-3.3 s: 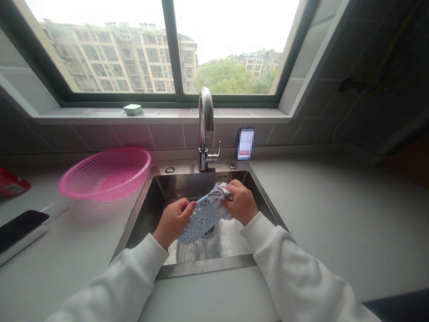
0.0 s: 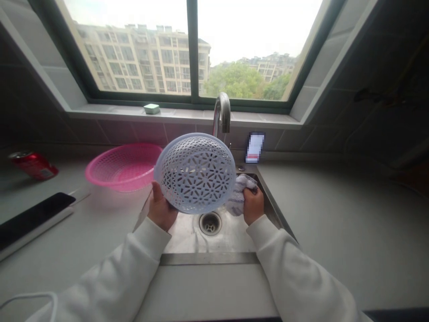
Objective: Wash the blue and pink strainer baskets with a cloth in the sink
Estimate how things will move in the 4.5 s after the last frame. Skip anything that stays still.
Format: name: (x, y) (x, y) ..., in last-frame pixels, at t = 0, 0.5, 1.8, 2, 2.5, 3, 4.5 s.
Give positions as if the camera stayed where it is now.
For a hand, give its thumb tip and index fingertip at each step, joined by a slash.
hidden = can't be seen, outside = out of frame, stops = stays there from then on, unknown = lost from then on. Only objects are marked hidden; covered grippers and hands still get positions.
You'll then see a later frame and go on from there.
blue strainer basket: (204, 193) (204, 184) (205, 192) (208, 206) (208, 209) (205, 205) (198, 196)
white and grey cloth: (241, 192) (251, 189) (216, 210) (237, 191) (236, 194) (228, 204) (231, 201)
right hand: (243, 187)/(242, 182) (254, 185)/(253, 179) (225, 206)/(218, 201) (239, 190)/(234, 189) (239, 190)/(237, 191) (230, 202)/(227, 200) (234, 199)/(232, 198)

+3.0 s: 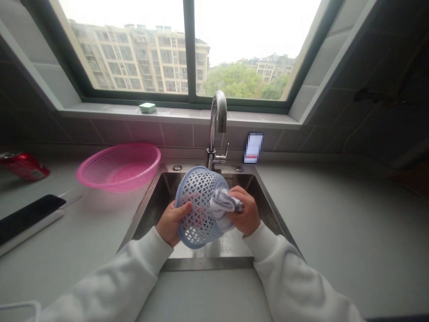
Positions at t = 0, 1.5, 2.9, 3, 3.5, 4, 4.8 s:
blue strainer basket: (200, 207) (194, 198) (207, 216) (205, 214) (212, 223) (210, 220) (205, 216)
white and grey cloth: (225, 206) (228, 203) (246, 190) (244, 191) (240, 194) (235, 196) (228, 209)
left hand: (192, 202)/(198, 194) (180, 194)/(183, 186) (198, 223)/(204, 218) (203, 224)/(208, 219) (210, 237)/(210, 234) (209, 233)/(210, 229) (208, 230)/(209, 226)
right hand: (226, 204)/(223, 202) (231, 200)/(229, 200) (250, 185)/(249, 185) (245, 190)/(243, 190) (241, 190)/(239, 192) (237, 192)/(235, 194) (233, 203)/(231, 203)

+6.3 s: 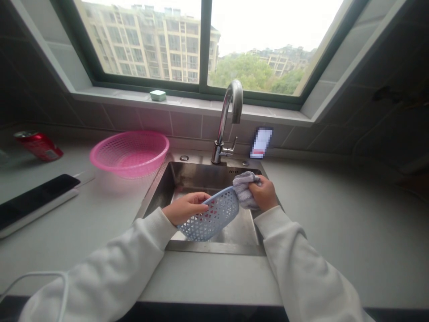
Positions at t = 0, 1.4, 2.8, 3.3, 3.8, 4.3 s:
blue strainer basket: (210, 215) (206, 208) (213, 208) stops
white and grey cloth: (246, 188) (228, 195) (236, 190) (239, 189) (241, 189) (235, 191)
left hand: (214, 210)/(213, 205) (208, 199)/(203, 204) (211, 202)/(205, 205) (209, 201)/(205, 204) stops
right hand: (250, 183)/(248, 184) (232, 192)/(227, 192) (237, 188)/(232, 187) (239, 187)/(235, 186) (241, 186)/(237, 186) (237, 191)/(232, 189)

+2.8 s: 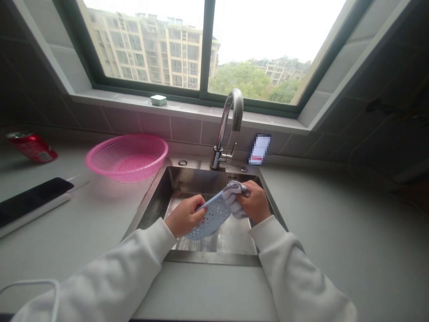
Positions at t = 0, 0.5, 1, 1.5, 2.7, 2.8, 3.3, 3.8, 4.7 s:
blue strainer basket: (211, 216) (211, 214) (213, 215) (210, 213) (210, 211) (210, 205) (206, 195) (203, 191) (228, 206)
white and grey cloth: (235, 197) (238, 196) (239, 196) (234, 198) (236, 195) (247, 191) (243, 189) (239, 192) (260, 182)
left hand: (209, 209)/(203, 212) (207, 208)/(203, 211) (207, 208)/(203, 211) (206, 207)/(202, 211) (206, 205)/(200, 208) (203, 197)/(195, 200) (192, 184)/(185, 188) (182, 181)/(176, 184) (187, 185)/(181, 173)
right hand: (236, 194)/(231, 193) (238, 194)/(233, 193) (240, 193)/(236, 193) (236, 198)/(230, 196) (240, 193)/(236, 192) (251, 186)/(250, 187) (244, 189)/(242, 189) (240, 193)/(236, 192) (261, 185)/(261, 182)

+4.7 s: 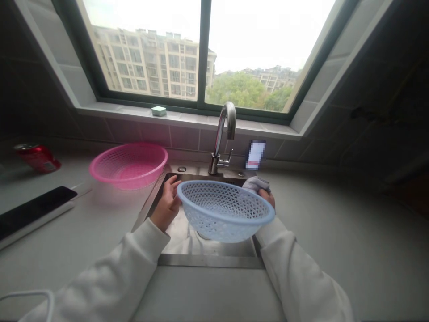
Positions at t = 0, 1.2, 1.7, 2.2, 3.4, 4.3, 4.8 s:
blue strainer basket: (225, 210) (232, 211) (228, 208) (228, 206) (231, 202) stops
white and grey cloth: (256, 186) (222, 200) (219, 208) (218, 213) (225, 223) (223, 223) (219, 225)
left hand: (186, 190)/(180, 179) (216, 223)/(210, 188) (214, 223)/(210, 188) (214, 225)/(213, 189) (220, 236)/(220, 193) (222, 239)/(217, 191) (221, 234)/(217, 190)
right hand: (257, 189)/(257, 186) (221, 195)/(223, 188) (215, 208)/(213, 201) (215, 207)/(214, 202) (220, 207)/(218, 198) (217, 210)/(215, 203) (210, 210)/(206, 204)

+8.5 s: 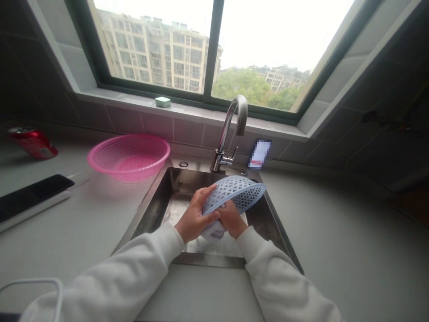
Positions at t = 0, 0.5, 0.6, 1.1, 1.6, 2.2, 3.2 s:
blue strainer basket: (234, 196) (227, 210) (226, 209) (229, 207) (231, 201) (229, 202) (226, 201)
white and grey cloth: (214, 229) (219, 218) (227, 211) (229, 214) (225, 216) (213, 233) (223, 214)
left hand: (220, 213)/(217, 186) (216, 212)/(212, 183) (220, 213)/(218, 188) (223, 217)/(222, 192) (223, 217)/(221, 191) (222, 216)/(221, 191) (221, 222)/(216, 184)
right hand: (213, 202)/(209, 198) (220, 202)/(217, 199) (225, 204)/(223, 198) (222, 215)/(221, 201) (219, 205)/(217, 200) (212, 207)/(207, 203) (221, 209)/(219, 198)

